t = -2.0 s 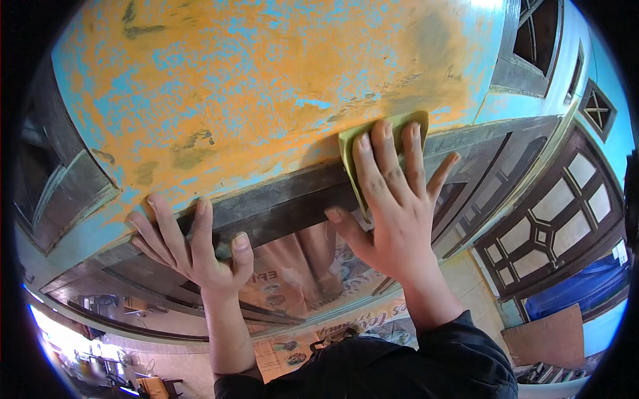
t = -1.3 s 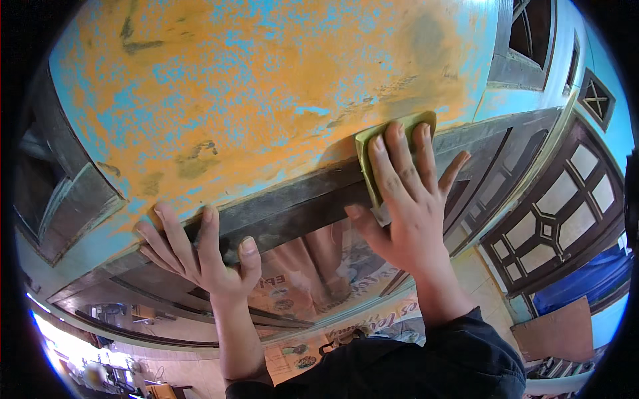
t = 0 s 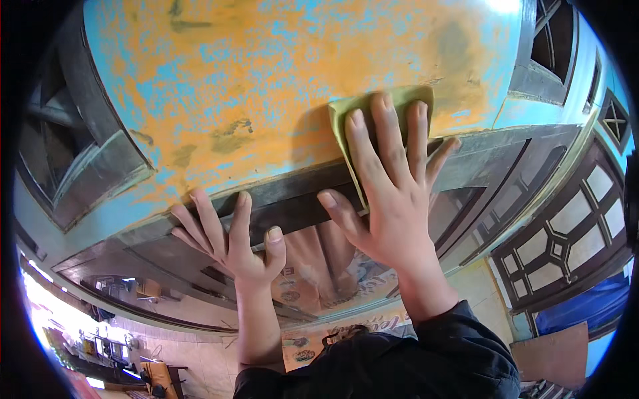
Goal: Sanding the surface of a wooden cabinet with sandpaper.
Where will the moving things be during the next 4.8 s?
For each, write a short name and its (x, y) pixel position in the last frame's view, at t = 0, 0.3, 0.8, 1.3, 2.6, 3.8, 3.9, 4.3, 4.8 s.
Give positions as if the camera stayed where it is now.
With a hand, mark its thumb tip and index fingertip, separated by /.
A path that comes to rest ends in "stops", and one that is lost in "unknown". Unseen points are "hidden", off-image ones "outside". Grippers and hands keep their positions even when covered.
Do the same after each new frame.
folded yellow-green sandpaper: (380, 132) (381, 148) (419, 137) (460, 139) (500, 111) (481, 108) (472, 132) (485, 115) (487, 123)
left hand: (272, 226)/(244, 193) (273, 231)/(246, 198) (268, 232)/(239, 200) (267, 235)/(238, 202) (259, 123)/(214, 50) (256, 135)/(211, 56) (261, 136)/(212, 56) (277, 135)/(238, 60) unknown
right hand: (332, 194)/(349, 128) (335, 202)/(352, 143) (366, 176)/(396, 117) (408, 161)/(441, 115) (457, 135)/(484, 93) (452, 143)/(459, 103) (447, 155)/(453, 118) (462, 137)/(470, 99) (461, 140)/(474, 104)

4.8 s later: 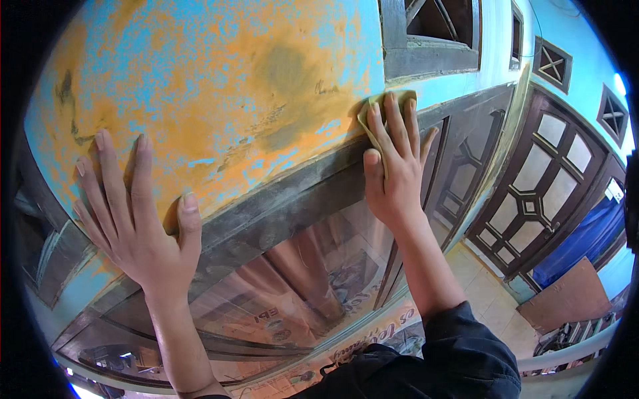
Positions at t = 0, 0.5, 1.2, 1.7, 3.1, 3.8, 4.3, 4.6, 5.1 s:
folded yellow-green sandpaper: (387, 117) (374, 77) (345, 143) (354, 115) (299, 174) (302, 131) (330, 141) (325, 159) (303, 170)
right hand: (365, 144)/(368, 104) (351, 111)/(355, 64) (326, 175)/(322, 130) (334, 156)/(331, 107) (276, 215)/(262, 171) (280, 179)/(272, 131) (298, 189)/(285, 149) (299, 205)/(289, 167) (294, 208)/(282, 166)

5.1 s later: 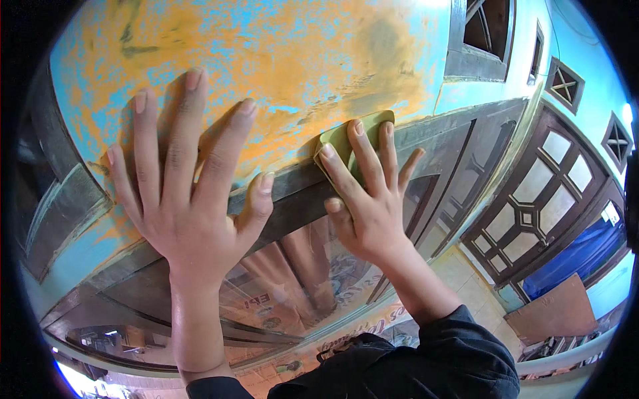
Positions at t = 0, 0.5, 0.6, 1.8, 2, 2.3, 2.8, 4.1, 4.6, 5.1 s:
folded yellow-green sandpaper: (355, 146) (400, 131) (381, 135) (447, 49) (336, 136) (367, 118) (367, 125) outside hidden hidden
right hand: (339, 183)/(336, 138) (366, 170)/(366, 128) (366, 172)/(362, 132) (408, 88)/(403, 46) (340, 171)/(314, 138) (355, 154)/(344, 114) (353, 165)/(345, 118) outside unknown

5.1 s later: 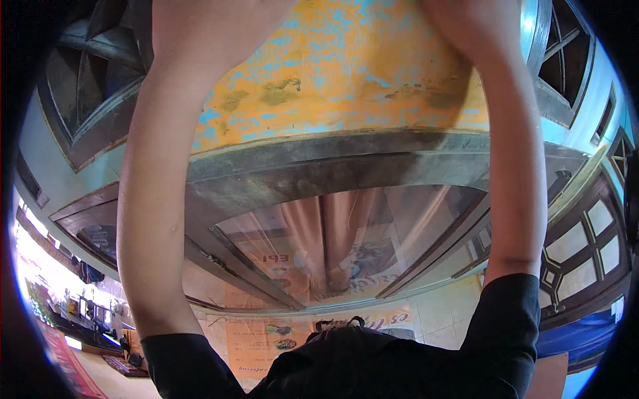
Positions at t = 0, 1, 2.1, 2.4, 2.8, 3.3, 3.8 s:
folded yellow-green sandpaper: hidden hidden (461, 4) (449, 3) (463, 9) (481, 7) outside

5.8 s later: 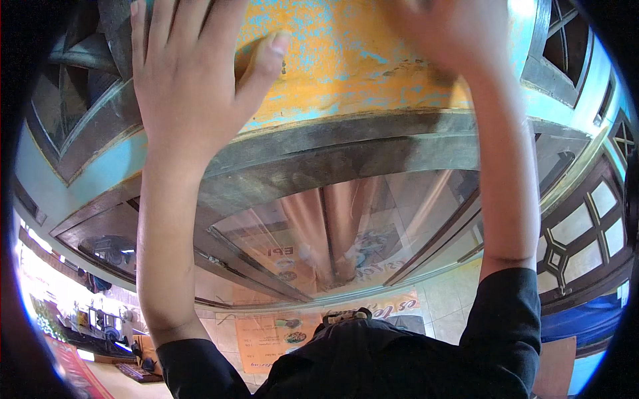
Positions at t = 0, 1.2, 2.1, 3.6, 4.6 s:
folded yellow-green sandpaper: hidden (448, 103) (465, 114) (406, 123) (407, 124)
left hand: (290, 23)/outside (268, 172)/(226, 125) (264, 186)/(217, 144) (273, 189)/(244, 151) (273, 187)/(237, 150)

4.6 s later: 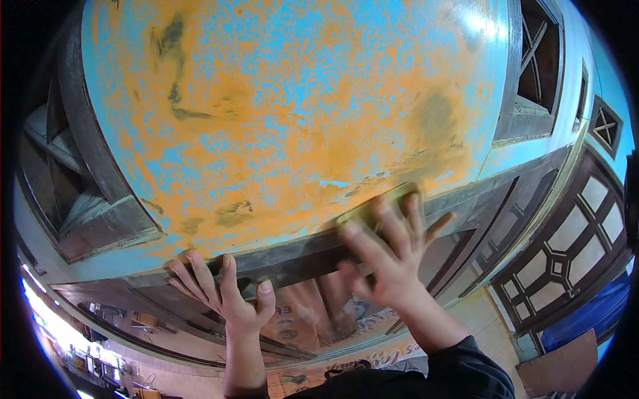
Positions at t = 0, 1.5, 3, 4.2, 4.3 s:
folded yellow-green sandpaper: (379, 213) (474, 181) (511, 166) (493, 168) (456, 186)
left hand: (262, 281)/(224, 253) (248, 282)/(202, 248) (309, 254)/(266, 225) (319, 254)/(299, 225) (318, 257)/(299, 227)
right hand: (357, 248)/(361, 208) (431, 213)/(446, 177) (487, 179)/(498, 151) (456, 194)/(478, 158) (426, 217)/(445, 176)

